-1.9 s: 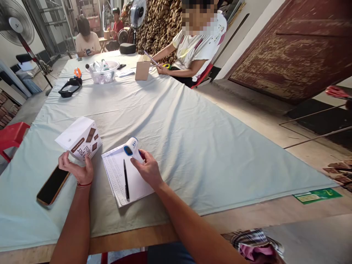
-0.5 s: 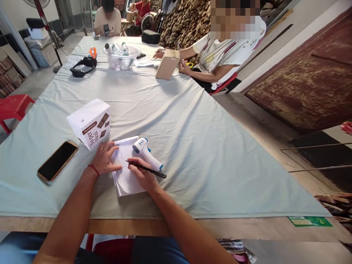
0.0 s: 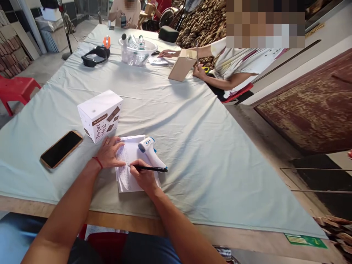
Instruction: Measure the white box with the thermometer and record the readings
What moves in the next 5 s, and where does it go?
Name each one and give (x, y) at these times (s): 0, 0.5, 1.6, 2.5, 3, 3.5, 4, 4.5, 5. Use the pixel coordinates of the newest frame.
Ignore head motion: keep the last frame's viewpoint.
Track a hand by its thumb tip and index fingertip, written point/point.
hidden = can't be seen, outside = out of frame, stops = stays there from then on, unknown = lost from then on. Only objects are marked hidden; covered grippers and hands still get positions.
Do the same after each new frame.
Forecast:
white Super Meal box: (101, 115) (101, 115) (101, 115) (101, 115) (98, 114) (108, 118) (119, 123) stops
white and blue infrared thermometer: (151, 153) (151, 153) (151, 153) (151, 153) (151, 153) (147, 147) (141, 145) (139, 146) (138, 146)
black pen: (149, 168) (147, 168) (148, 168) (152, 168) (132, 172) stops
left hand: (124, 166)/(124, 145) (124, 165)/(124, 146) (124, 165)/(124, 146) (124, 164)/(124, 146) (104, 133)/(84, 123) unknown
right hand: (132, 166)/(130, 168) (131, 167)/(130, 169) (133, 166)/(132, 169) (135, 163)/(134, 166) (139, 158)/(131, 151) (143, 155)/(148, 147) (141, 154)/(132, 153) (140, 153)/(132, 156) (138, 154)/(132, 156)

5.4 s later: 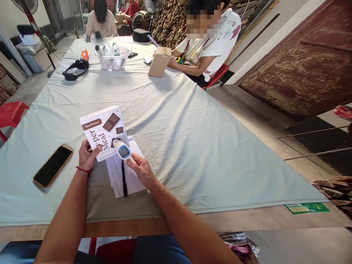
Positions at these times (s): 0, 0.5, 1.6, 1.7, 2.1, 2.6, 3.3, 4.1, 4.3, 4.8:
white Super Meal box: (104, 132) (84, 125) stops
white and blue infrared thermometer: (123, 151) (135, 144) (138, 151) stops
black pen: (124, 178) (124, 178) (124, 168) (129, 175) (130, 170) (136, 166) (131, 170) stops
left hand: (102, 146)/(95, 141) (92, 141)/(75, 133) (113, 159)/(111, 149) (112, 157)/(110, 148) (108, 154)/(107, 145) (112, 166)/(107, 146) stops
right hand: (126, 160)/(120, 157) (134, 152)/(132, 147) (123, 169)/(119, 162) (126, 167)/(119, 161) (126, 163)/(126, 159) (123, 168)/(122, 167) (121, 169)/(121, 171) stops

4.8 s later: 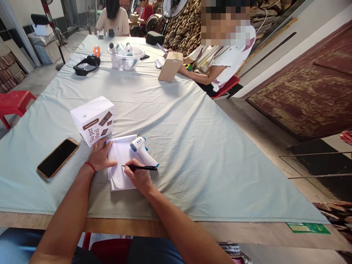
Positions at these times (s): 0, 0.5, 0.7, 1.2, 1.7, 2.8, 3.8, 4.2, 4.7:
black pen: (140, 167) (140, 167) (140, 168) (141, 167) (142, 167) (148, 158) (140, 157) (144, 159) (142, 159)
left hand: (116, 163)/(113, 143) (116, 163)/(113, 143) (116, 163)/(113, 143) (116, 164)/(113, 144) (115, 164)/(112, 144) (107, 149)/(106, 139) stops
right hand: (126, 166)/(126, 169) (127, 167)/(127, 170) (126, 167)/(126, 169) (127, 166)/(127, 168) (127, 165)/(128, 168) (124, 155)/(124, 160) (119, 155)/(118, 160) (124, 156)/(120, 161) (123, 155)/(120, 157)

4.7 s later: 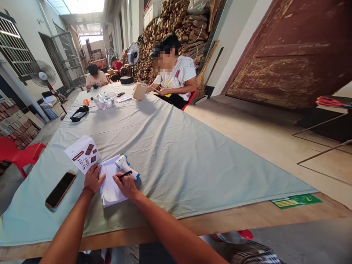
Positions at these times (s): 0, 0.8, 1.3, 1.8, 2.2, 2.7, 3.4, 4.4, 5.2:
white Super Meal box: (84, 154) (84, 154) (86, 151) (86, 152) (86, 154) (86, 154) (92, 157) (95, 156) (89, 154)
white and blue infrared thermometer: (127, 166) (127, 166) (127, 166) (127, 166) (127, 166) (128, 164) (111, 170) (108, 170) (122, 161)
black pen: (124, 175) (121, 181) (122, 184) (132, 178) (126, 190) (113, 186) stops
left hand: (103, 174)/(101, 167) (104, 175)/(102, 171) (85, 165)/(78, 165) unknown
right hand: (113, 176)/(113, 179) (118, 177)/(117, 179) (119, 175)/(113, 169) (120, 169)/(115, 165) (118, 179)/(113, 178) (126, 170)/(132, 162) (113, 177)/(111, 166) (109, 175)/(112, 182) (121, 167)/(118, 167)

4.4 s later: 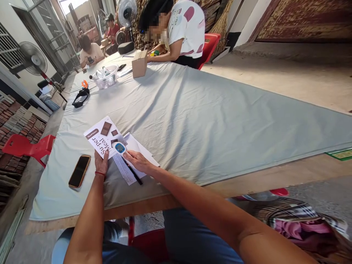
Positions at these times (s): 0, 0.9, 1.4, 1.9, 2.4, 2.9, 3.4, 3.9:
white Super Meal box: (105, 137) (98, 137) (98, 137) (96, 138) stops
white and blue infrared thermometer: (121, 148) (135, 136) (146, 139) (155, 145) stops
black pen: (134, 172) (134, 172) (134, 172) (134, 172) (134, 172) (134, 172) (127, 179) (124, 174)
white paper notepad: (134, 160) (134, 160) (134, 160) (123, 152) (125, 151) (127, 159) (132, 163) (132, 167)
left hand: (107, 150)/(102, 146) (107, 151)/(90, 146) (105, 151)/(91, 146) unknown
right hand: (122, 153)/(126, 160) (135, 143)/(131, 144) (145, 141)/(149, 136) (133, 157)/(132, 154) (133, 156)/(133, 148) (135, 158)/(137, 152) (132, 175)/(131, 177) (137, 162)/(137, 162)

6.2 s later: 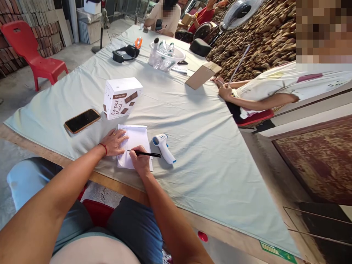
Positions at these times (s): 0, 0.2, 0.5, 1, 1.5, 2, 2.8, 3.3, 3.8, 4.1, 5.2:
white Super Meal box: (122, 98) (122, 98) (122, 98) (122, 98) (122, 98) (122, 98) (119, 112) (119, 114) (119, 114) (119, 114) hidden
white and blue infrared thermometer: (163, 148) (163, 148) (163, 148) (163, 148) (163, 148) (163, 148) (163, 148) (156, 136) (134, 114) (130, 114) (168, 142)
black pen: (145, 153) (144, 153) (144, 153) (146, 153) (148, 152) (136, 155) (140, 153) stops
left hand: (124, 151)/(128, 138) (124, 151)/(129, 138) (124, 151)/(128, 139) (124, 151)/(128, 138) (123, 151)/(128, 138) (115, 134)/(115, 123) (114, 114)/(109, 108) (112, 120)/(112, 110) (110, 116)/(109, 110) (110, 116)/(110, 112) unknown
right hand: (133, 151)/(132, 153) (132, 151)/(132, 153) (132, 151)/(132, 153) (133, 151)/(133, 153) (136, 147)/(134, 146) (142, 149)/(135, 143) (141, 149)/(134, 141) (155, 141)/(158, 139) (130, 123)/(128, 131) (126, 123)/(126, 129) (161, 144)/(166, 139)

